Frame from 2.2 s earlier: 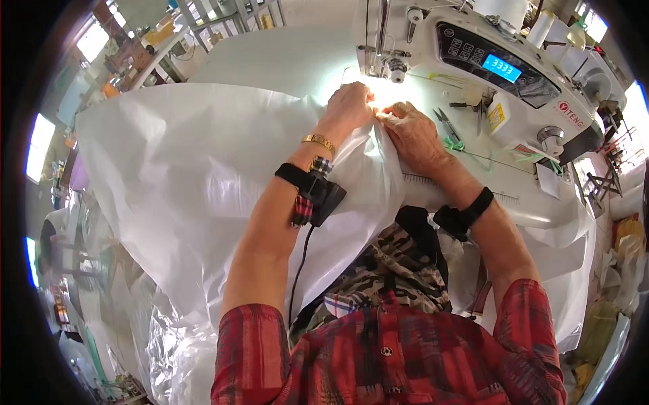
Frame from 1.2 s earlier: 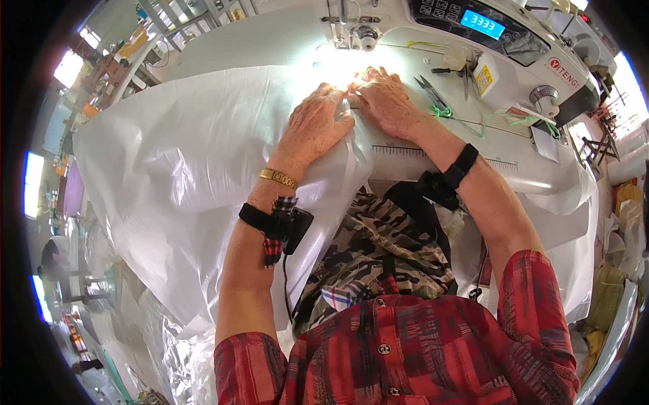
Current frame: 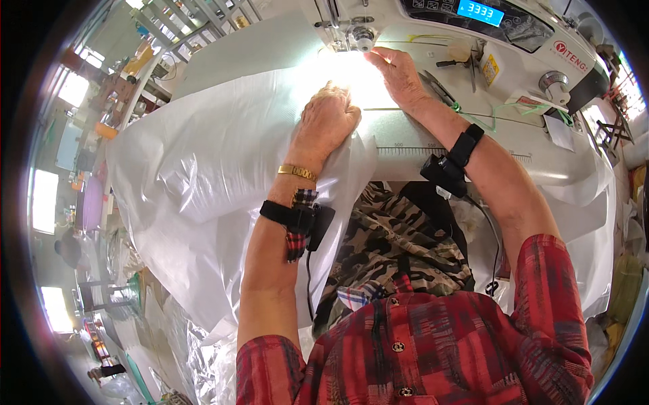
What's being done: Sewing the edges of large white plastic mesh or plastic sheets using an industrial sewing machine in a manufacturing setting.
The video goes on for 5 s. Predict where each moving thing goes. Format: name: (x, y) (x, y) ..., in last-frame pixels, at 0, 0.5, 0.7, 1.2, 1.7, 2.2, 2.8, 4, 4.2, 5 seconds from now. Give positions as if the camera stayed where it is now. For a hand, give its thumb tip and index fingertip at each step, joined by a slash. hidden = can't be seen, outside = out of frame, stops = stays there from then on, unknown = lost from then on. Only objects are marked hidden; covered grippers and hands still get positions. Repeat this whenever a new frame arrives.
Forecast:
large white plastic sheet with clear liner: (218, 187) (227, 181) (223, 183) (222, 182) (220, 186) (252, 199) (254, 209) (248, 217) (235, 224) (257, 231)
left hand: (350, 105)/(342, 99) (351, 109)/(348, 97) (351, 109)/(349, 95) (349, 108)/(345, 95) (344, 96)/(334, 86) (273, 129)/(253, 107) (266, 125)/(250, 102) (328, 237)/(320, 221) (295, 244)/(288, 243) (325, 253)/(322, 235)
right hand: (368, 66)/(367, 50) (362, 54)/(370, 51) (359, 58)/(368, 51) (374, 62)/(378, 45) (369, 82)/(363, 68) (344, 197)/(346, 179) (327, 227)/(322, 224) (368, 235)/(377, 225) (362, 240)/(363, 239) (367, 263)/(364, 262)

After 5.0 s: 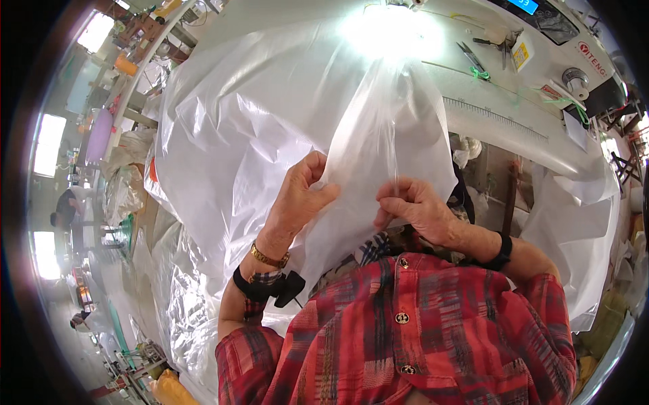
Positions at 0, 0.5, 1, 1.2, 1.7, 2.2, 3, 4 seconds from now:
large white plastic sheet with clear liner: (274, 152) (277, 148) (291, 134) (278, 145) (270, 149) (261, 147) (260, 110) (243, 160)
left hand: (339, 186)/(338, 168) (337, 192)/(338, 191) (344, 183)/(340, 194) (340, 183)/(335, 196) (365, 191)/(364, 188) (353, 189)/(364, 188) (293, 158)/(290, 159) (321, 198)/(324, 184)
right hand: (380, 203)/(376, 202) (347, 221)/(358, 212) (346, 255)/(351, 244) (415, 223)/(417, 216) (376, 236)/(386, 228) (345, 243)/(356, 231) (349, 140)/(356, 119) (352, 133)/(350, 124)

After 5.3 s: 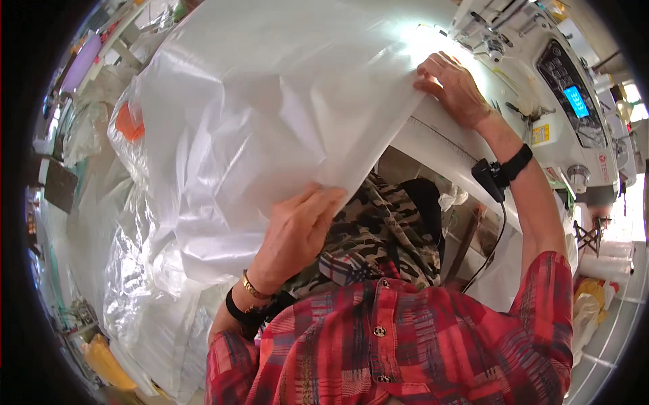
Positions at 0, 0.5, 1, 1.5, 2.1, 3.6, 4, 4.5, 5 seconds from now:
large white plastic sheet with clear liner: (259, 142) (272, 108) (271, 69) (267, 78) (254, 134) (350, 157) (317, 126) (219, 146) (202, 185)
left hand: (334, 206)/(342, 191) (364, 205)/(369, 201) (418, 119)/(414, 119) (429, 96)/(425, 67) (312, 61)/(309, 36) (299, 60)/(297, 38) (313, 58)/(310, 35) (414, 164)/(438, 119) (294, 177)/(297, 150)
right hand: (416, 85)/(425, 77) (420, 93)/(434, 82) (429, 96)/(433, 83) (436, 92)/(438, 77) (350, 178)/(346, 173) (535, 202)/(515, 174) (448, 237)/(452, 245) (391, 166)/(384, 145) (393, 235)/(388, 243)

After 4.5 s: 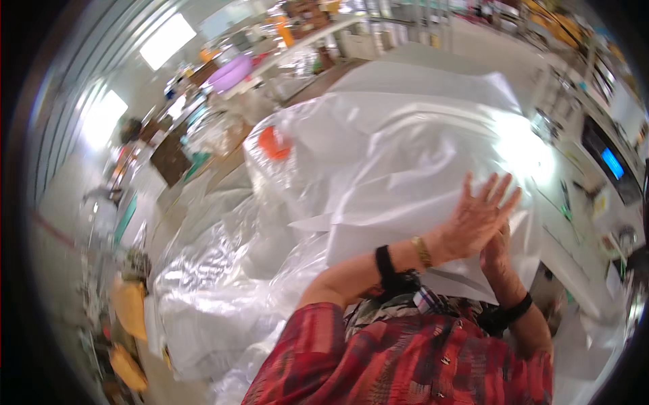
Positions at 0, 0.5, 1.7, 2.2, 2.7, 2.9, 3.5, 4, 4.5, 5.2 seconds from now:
large white plastic sheet with clear liner: (365, 182) (354, 198) (404, 210) (400, 212) (397, 214) (398, 212) (401, 201) (399, 166) (421, 171) (413, 170)
left hand: (495, 221)/(511, 186) (417, 209)/(422, 192) (414, 251)/(413, 245) (431, 264)/(430, 260) (430, 268)/(428, 257) (433, 268)/(425, 263) (430, 261)/(424, 256) (431, 268)/(429, 263) (431, 271)/(427, 272) (434, 264)/(427, 269)
right hand: (479, 221)/(476, 207) (472, 262)/(467, 269) (428, 284)/(422, 288) (430, 284)/(424, 284) (427, 284)/(425, 290) (424, 288)/(425, 286) (423, 295)/(421, 278) (422, 291)/(430, 285) (418, 299)/(421, 295) (512, 273)/(528, 264)

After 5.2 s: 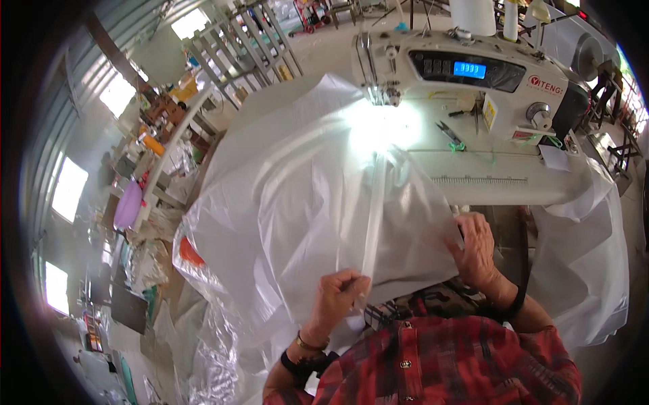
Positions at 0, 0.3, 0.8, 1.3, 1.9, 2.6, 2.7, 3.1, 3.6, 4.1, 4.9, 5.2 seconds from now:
large white plastic sheet with clear liner: (294, 213) (300, 226) (288, 239) (292, 237) (274, 216) (274, 266) (274, 268) (274, 255) (276, 252) (290, 242) (279, 207) (274, 210)
left hand: (364, 279)/(363, 286) (366, 270)/(365, 273) (381, 275)/(384, 277) (357, 270)/(355, 278) (332, 276)/(336, 273) (349, 277)/(346, 257) (349, 273)/(345, 254) (343, 258)/(340, 254) (329, 258)/(330, 249) (384, 273)/(387, 264) (386, 189)/(383, 192) (387, 155)/(386, 156)
right hand: (448, 236)/(458, 219) (453, 243)/(460, 242) (388, 293)/(396, 288) (377, 292)/(377, 276) (310, 280)/(302, 268) (360, 251)/(350, 244) (359, 252)/(351, 244) (364, 217)/(365, 209) (374, 174)/(375, 165) (377, 143)/(391, 130) (384, 151)/(392, 137) (395, 146)/(395, 141)

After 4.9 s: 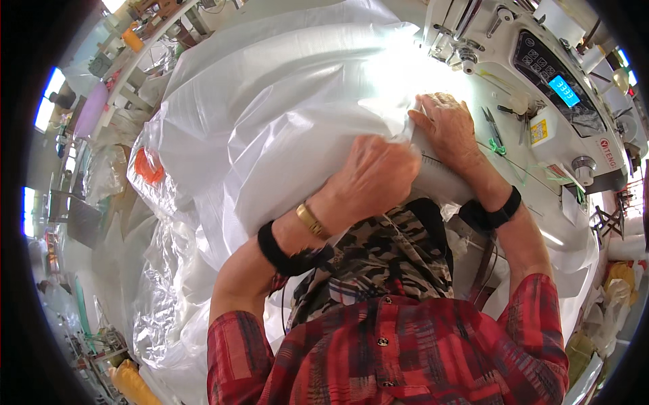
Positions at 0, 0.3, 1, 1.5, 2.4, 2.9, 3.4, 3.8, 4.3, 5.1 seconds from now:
large white plastic sheet with clear liner: (253, 147) (246, 148) (246, 172) (267, 192) (296, 200) (284, 192) (292, 215) (297, 208) (292, 205) (292, 209)
left hand: (402, 165)/(398, 167) (414, 121)/(411, 121) (332, 141)/(330, 107) (332, 131)/(334, 98) (346, 142)/(342, 103) (379, 186)/(399, 140) (326, 200)/(327, 189) (366, 262)/(356, 263) (363, 245)/(354, 239) (373, 257)/(366, 258)
right hand: (409, 113)/(421, 99) (423, 112)/(422, 105) (429, 102)/(427, 92) (321, 205)/(332, 226) (453, 245)/(454, 254) (380, 212)/(380, 195) (374, 251)/(370, 257) (387, 288)/(386, 294) (368, 300)/(372, 284) (360, 314)/(365, 309)

